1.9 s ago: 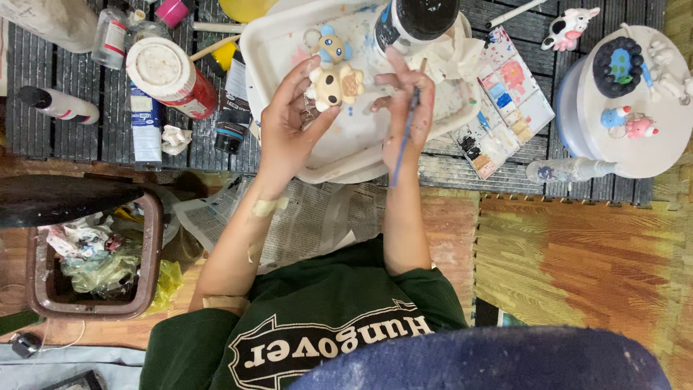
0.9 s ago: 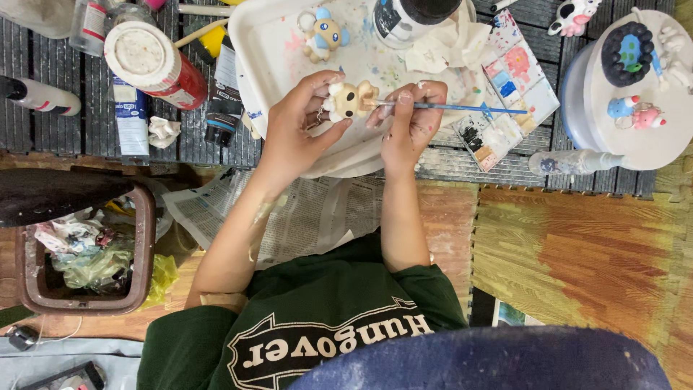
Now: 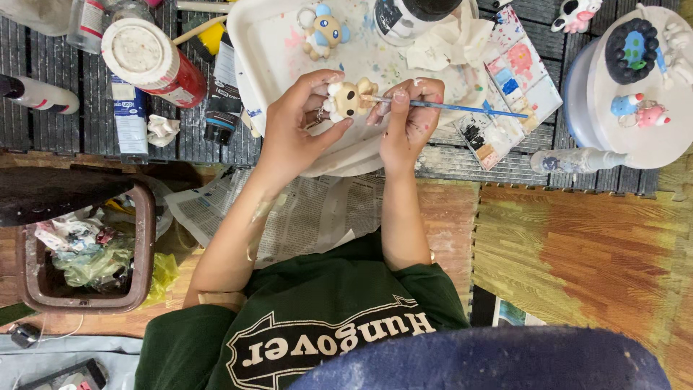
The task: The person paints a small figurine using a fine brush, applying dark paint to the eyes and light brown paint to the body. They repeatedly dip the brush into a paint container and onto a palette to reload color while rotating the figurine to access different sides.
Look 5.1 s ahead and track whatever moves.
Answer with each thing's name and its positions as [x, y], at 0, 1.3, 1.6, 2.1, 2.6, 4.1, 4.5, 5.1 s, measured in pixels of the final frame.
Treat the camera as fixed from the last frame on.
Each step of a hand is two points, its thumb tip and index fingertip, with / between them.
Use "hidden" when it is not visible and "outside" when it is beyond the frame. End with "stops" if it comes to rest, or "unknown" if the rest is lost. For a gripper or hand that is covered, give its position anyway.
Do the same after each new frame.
thin blue paintbrush: [445, 106] [557, 141] [557, 152] [551, 155] [512, 157] [443, 126] stops
right hand: [400, 90]/[410, 93] [525, 108]/[525, 112] [525, 144]/[524, 148] [521, 143]/[525, 152] [491, 138]/[494, 141] [406, 108]/[400, 105] stops

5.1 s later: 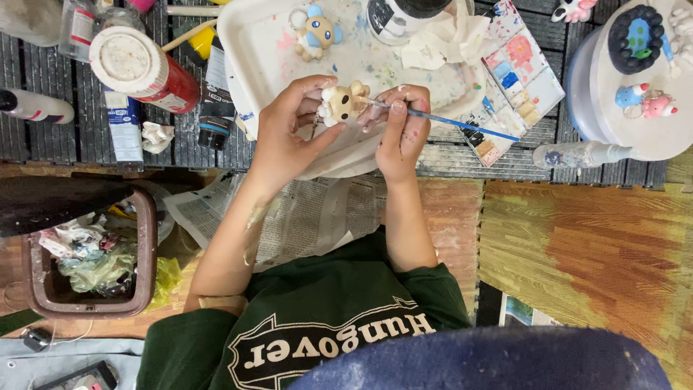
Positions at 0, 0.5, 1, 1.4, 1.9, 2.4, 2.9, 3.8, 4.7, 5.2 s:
thin blue paintbrush: [436, 118] [439, 122] [439, 124] [439, 126] [438, 127] [438, 126] [438, 129] [444, 128] [437, 133] [437, 132]
right hand: [398, 101]/[393, 98] [405, 109]/[394, 108] [404, 108]/[394, 107] [403, 109]/[394, 107] [403, 110]/[395, 109] [405, 109]/[396, 106] [402, 114]/[395, 112] [411, 113]/[401, 113] [400, 115]/[393, 113] [400, 117]/[392, 113]

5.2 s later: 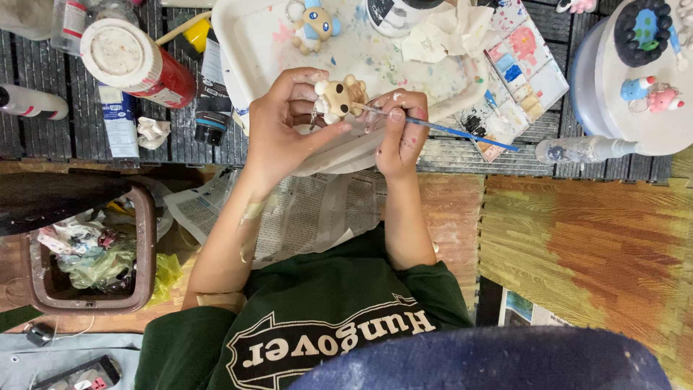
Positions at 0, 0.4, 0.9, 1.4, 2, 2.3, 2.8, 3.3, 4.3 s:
thin blue paintbrush: [435, 127] [439, 123] [436, 120] [435, 122] [441, 117] [439, 117] [440, 117] [447, 115] [437, 128]
left hand: [347, 124]/[325, 75] [347, 124]/[324, 74] [347, 124]/[324, 75] [345, 123]/[322, 74] [344, 124]/[324, 72] [344, 123]/[324, 72] [344, 124]/[323, 72] [344, 121]/[325, 68] [340, 118]/[309, 83]
right hand: [397, 112]/[389, 108] [402, 107]/[394, 107] [397, 107]/[391, 104] [398, 107]/[391, 102] [407, 104]/[395, 105] [403, 103]/[393, 105] [407, 104]/[394, 104] [415, 101]/[410, 97] [395, 110]/[406, 104]

